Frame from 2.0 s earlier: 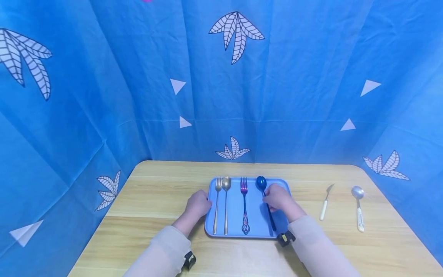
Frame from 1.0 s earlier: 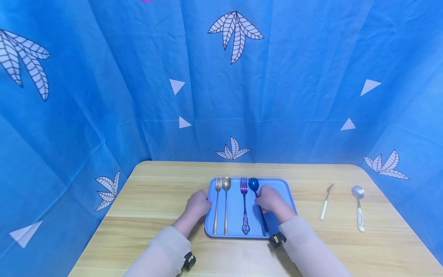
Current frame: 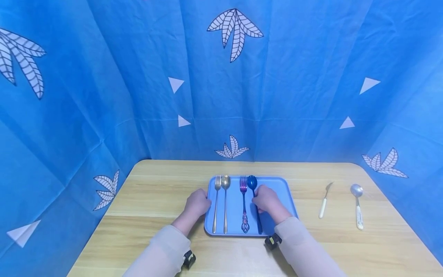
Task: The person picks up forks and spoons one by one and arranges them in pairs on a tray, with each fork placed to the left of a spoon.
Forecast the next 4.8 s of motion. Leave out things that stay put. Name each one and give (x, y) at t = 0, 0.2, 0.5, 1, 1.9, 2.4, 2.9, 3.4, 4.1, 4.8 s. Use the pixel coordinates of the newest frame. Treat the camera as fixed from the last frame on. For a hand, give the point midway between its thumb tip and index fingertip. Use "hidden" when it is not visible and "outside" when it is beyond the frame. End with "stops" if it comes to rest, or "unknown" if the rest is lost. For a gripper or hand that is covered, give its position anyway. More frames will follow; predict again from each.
right hand: (253, 201) (252, 201) (252, 201) (252, 202) (251, 201) (252, 202) (260, 199) (273, 197) (284, 194) (299, 189)

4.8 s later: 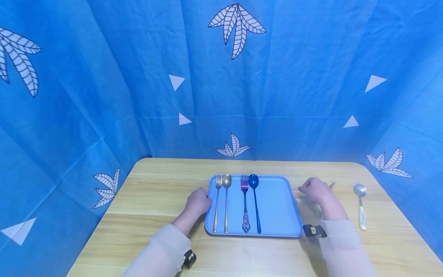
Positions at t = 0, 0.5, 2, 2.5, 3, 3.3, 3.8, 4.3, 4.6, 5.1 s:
white-handled fork: (328, 199) (328, 199) (327, 200) (325, 200) (324, 199) (321, 199) (317, 198) (315, 196) (311, 196) (302, 197)
right hand: (301, 190) (310, 189) (328, 193) unknown

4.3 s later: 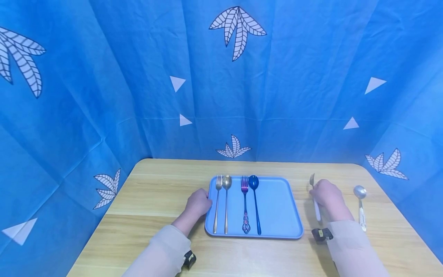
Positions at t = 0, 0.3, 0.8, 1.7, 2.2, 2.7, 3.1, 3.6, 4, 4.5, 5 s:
white-handled fork: (315, 197) (311, 197) (301, 198) (287, 202) (284, 203) (281, 204) (280, 205) (278, 205) stops
right hand: (312, 194) (309, 194) (299, 195) (285, 198) (281, 199) (278, 201) (277, 201) (275, 202) (273, 203) stops

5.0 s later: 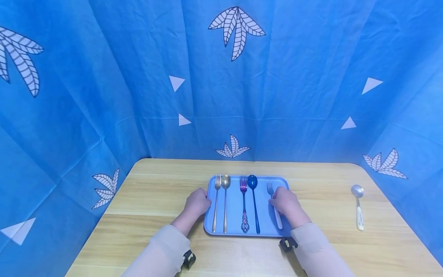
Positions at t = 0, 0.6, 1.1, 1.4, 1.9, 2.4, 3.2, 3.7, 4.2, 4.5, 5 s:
right hand: (270, 203) (270, 204) (270, 204) (271, 205) (271, 203) (272, 203) (284, 200) (293, 198) (304, 197) (310, 196) (321, 196)

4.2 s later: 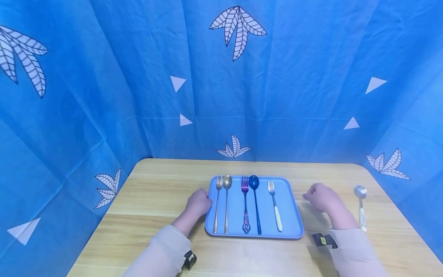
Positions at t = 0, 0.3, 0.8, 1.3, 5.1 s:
white-handled spoon: (361, 208) (361, 208) (361, 208) (361, 208) (348, 208)
right hand: (305, 198) (311, 196) (323, 197) (334, 196) (346, 214)

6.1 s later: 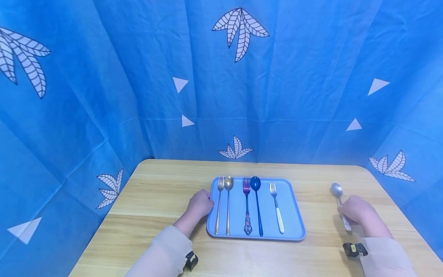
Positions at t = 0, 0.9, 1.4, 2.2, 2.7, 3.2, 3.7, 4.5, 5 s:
white-handled spoon: (342, 207) (330, 204) (322, 204) (311, 203) (304, 202) (299, 204) (294, 206) (290, 207) (288, 207)
right hand: (342, 214) (329, 211) (322, 210) (309, 206) (303, 205) (298, 207) (292, 210) (289, 210) (288, 213)

